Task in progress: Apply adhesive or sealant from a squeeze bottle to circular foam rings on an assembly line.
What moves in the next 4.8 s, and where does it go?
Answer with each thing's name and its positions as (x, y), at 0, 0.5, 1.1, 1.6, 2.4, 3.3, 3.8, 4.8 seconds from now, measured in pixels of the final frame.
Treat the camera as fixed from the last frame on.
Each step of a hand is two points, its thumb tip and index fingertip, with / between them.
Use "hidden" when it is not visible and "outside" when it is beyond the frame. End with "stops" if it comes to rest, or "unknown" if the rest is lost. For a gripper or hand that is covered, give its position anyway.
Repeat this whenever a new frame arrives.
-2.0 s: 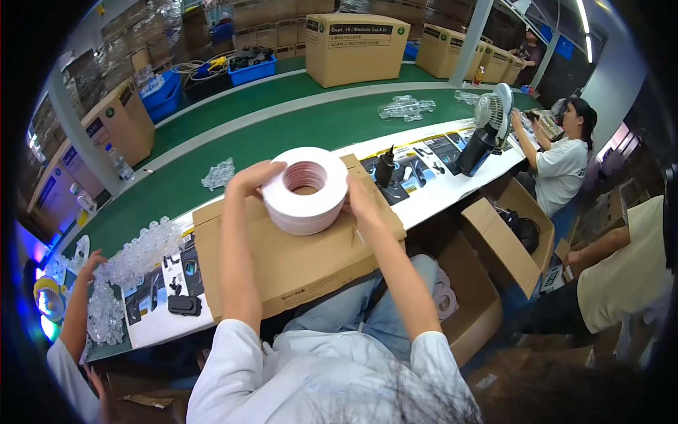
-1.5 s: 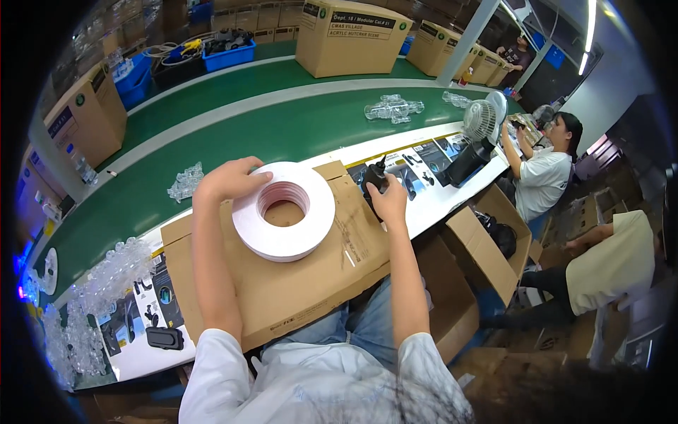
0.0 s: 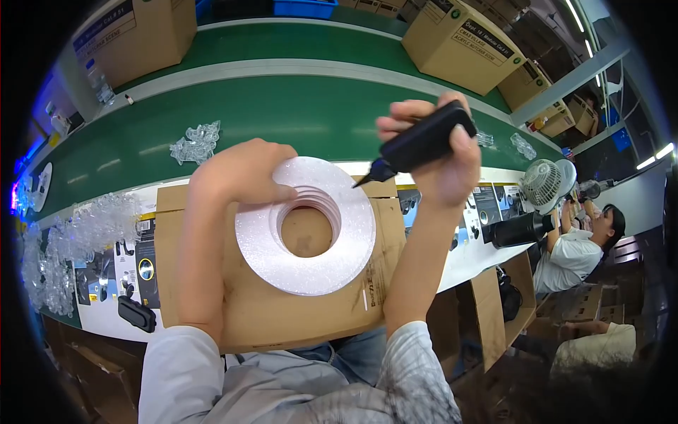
black squeeze bottle: (422, 141) (418, 145) (446, 146) (450, 153) (398, 145) (373, 165) (373, 171) (380, 166)
stack of white foam rings: (306, 229) (306, 229) (298, 222) (292, 216) (276, 212) (282, 222) stops
white glittery foam ring: (305, 226) (308, 230) (298, 218) (290, 211) (270, 204) (286, 215) (278, 219) (277, 219)
left hand: (291, 197)/(290, 169) (300, 206)/(299, 162) (284, 226)/(285, 222) (275, 227)/(281, 223) (261, 220)/(270, 220) (293, 172)/(283, 138) (268, 169)/(260, 140) (267, 191)/(254, 151)
right hand: (458, 125)/(434, 103) (448, 136)/(418, 92) (484, 138)/(451, 87) (483, 146)/(451, 99) (432, 124)/(383, 87) (411, 101)/(368, 137) (403, 104)/(363, 149) (406, 100)/(371, 138)

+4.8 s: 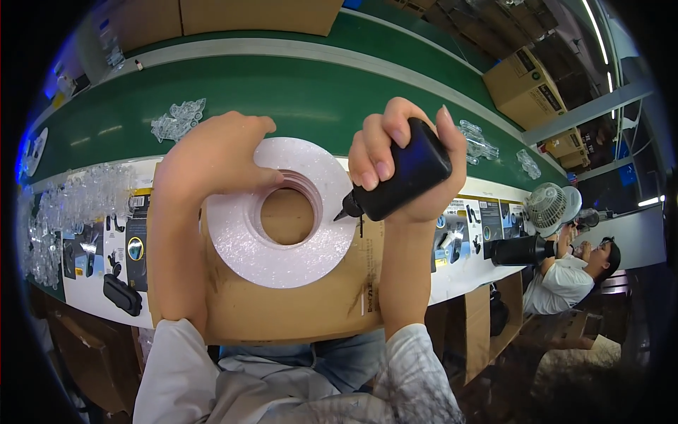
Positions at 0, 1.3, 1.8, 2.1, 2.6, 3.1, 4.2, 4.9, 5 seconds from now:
black squeeze bottle: (407, 173) (406, 168) (417, 162) (416, 161) (413, 158) (388, 148) (354, 130) stops
left hand: (275, 179)/(265, 134) (264, 182)/(263, 141) (266, 176)/(268, 141) (267, 181)/(266, 143) (262, 181)/(261, 145) (334, 186)/(328, 135) (332, 151)/(322, 133) (319, 145)/(323, 126) (320, 146)/(325, 129)
right hand: (448, 108)/(406, 142) (438, 101)/(405, 140) (469, 125)/(425, 139) (464, 122)/(423, 136) (461, 120)/(419, 134) (482, 138)/(397, 120) (336, 166)/(340, 144) (333, 162)/(335, 144) (333, 161)/(336, 142)

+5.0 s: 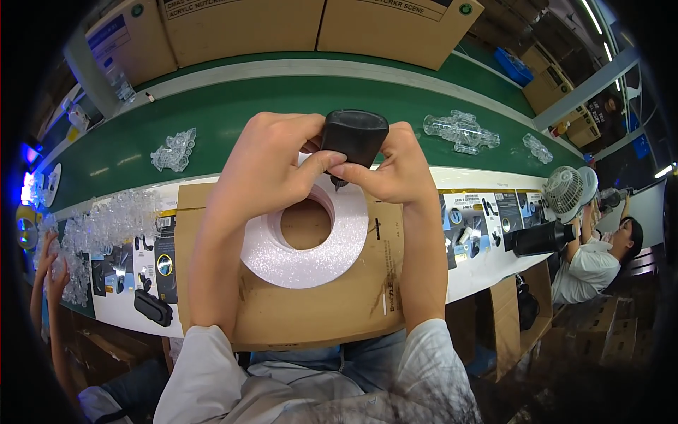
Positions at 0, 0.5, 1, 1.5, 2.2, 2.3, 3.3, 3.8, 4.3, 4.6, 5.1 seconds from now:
black squeeze bottle: (352, 139) (350, 130) (322, 142) (323, 151) (322, 144) (322, 143) hidden hidden hidden (368, 113) (376, 114)
left hand: (324, 157)/(326, 141) (325, 158)/(327, 95) (341, 152)/(319, 118) (354, 137)/(317, 144) (337, 129)/(302, 139) (336, 129)/(301, 139) (296, 102)/(276, 135) (296, 102)/(276, 135) (308, 114)/(285, 129) (299, 138)/(266, 116) (268, 200)/(256, 170)
right hand: (338, 169)/(339, 152) (332, 170)/(335, 146) (321, 164)/(323, 151) (318, 171)/(324, 158) (318, 169)/(323, 158) (318, 169)/(323, 158) (307, 166)/(300, 151) (305, 166)/(300, 152) (301, 164)/(299, 147) (327, 132)/(338, 114) (353, 110)/(358, 111)

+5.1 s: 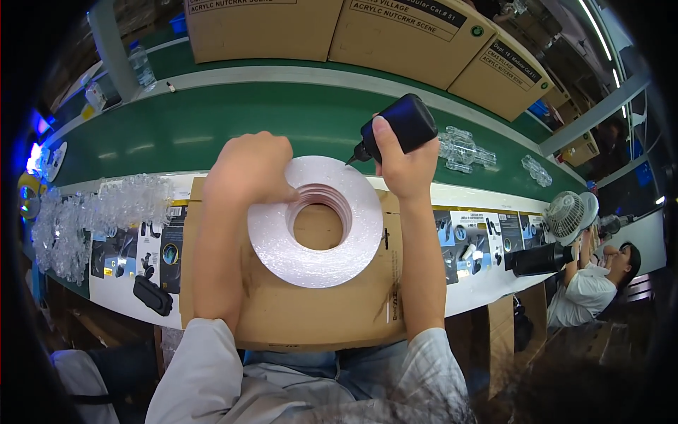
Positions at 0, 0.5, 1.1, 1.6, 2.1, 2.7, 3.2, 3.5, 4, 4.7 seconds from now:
black squeeze bottle: (398, 128) (397, 131) (404, 129) (396, 131) (396, 132) (388, 139) (381, 140) (381, 141) (404, 131) (398, 131)
left hand: (286, 200)/(276, 170) (284, 198)/(272, 163) (285, 188)/(276, 167) (286, 195)/(266, 173) (282, 199)/(260, 175) (299, 182)/(296, 153) (287, 198)/(271, 172) (284, 201)/(266, 176) (292, 194)/(281, 161) (288, 201)/(265, 174)
right hand: (377, 122)/(381, 124) (374, 126)/(381, 134) (380, 124)/(384, 122) (373, 126)/(378, 124) (373, 129)/(378, 127) (364, 135)/(368, 128) (355, 140)/(362, 130) (354, 142)/(362, 131) (379, 128)/(387, 122) (376, 129)/(382, 125)

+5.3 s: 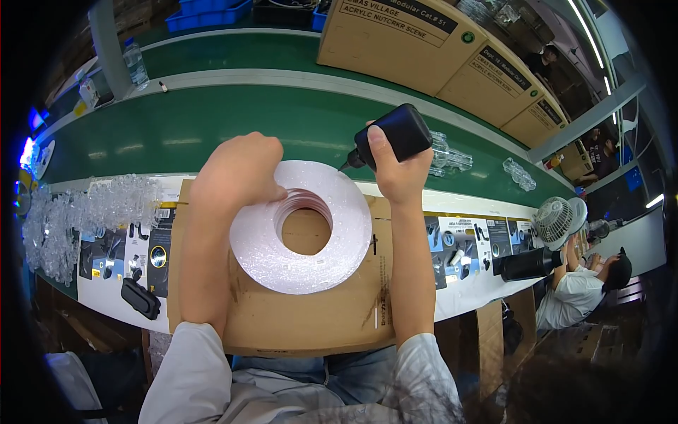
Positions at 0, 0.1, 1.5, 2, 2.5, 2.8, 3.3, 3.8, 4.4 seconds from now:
black squeeze bottle: (392, 137) (392, 137) (373, 146) (371, 146) (374, 146) (416, 142) (409, 142) (408, 164) (393, 183)
white glittery foam ring: (301, 226) (301, 226) (298, 225) (297, 224) (298, 225) (289, 218) (240, 125) stops
white glittery foam ring: hidden hidden hidden hidden hidden hidden (307, 224) (307, 224) (297, 212)
left hand: (273, 194)/(261, 174) (275, 193)/(262, 175) (273, 197)/(257, 178) (274, 200)/(257, 176) (273, 200)/(261, 176) (263, 181)/(252, 161) (223, 129)/(206, 137) (293, 164)/(279, 154) (281, 182)/(272, 157)
right hand: (369, 132)/(376, 126) (369, 132)/(376, 127) (346, 146)/(353, 134) (344, 148)/(349, 137) (348, 144)/(354, 134) (415, 128)/(400, 120) (434, 133)/(420, 90) (459, 145)/(418, 123) (425, 125)/(391, 165)

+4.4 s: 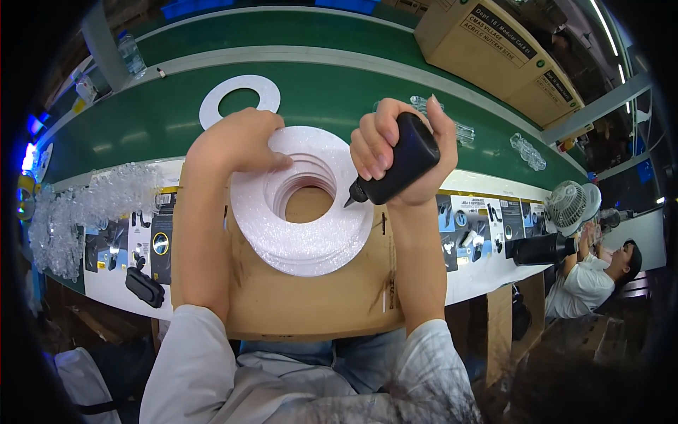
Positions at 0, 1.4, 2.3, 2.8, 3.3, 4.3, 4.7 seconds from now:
black squeeze bottle: (403, 161) (415, 158) (418, 152) (416, 151) (420, 147) (407, 153) (416, 149)
right hand: (438, 98)/(401, 141) (433, 99)/(412, 141) (451, 108)/(422, 132) (447, 105)/(420, 130) (452, 105)/(425, 127) (441, 112)/(413, 135) (457, 113)/(428, 129)

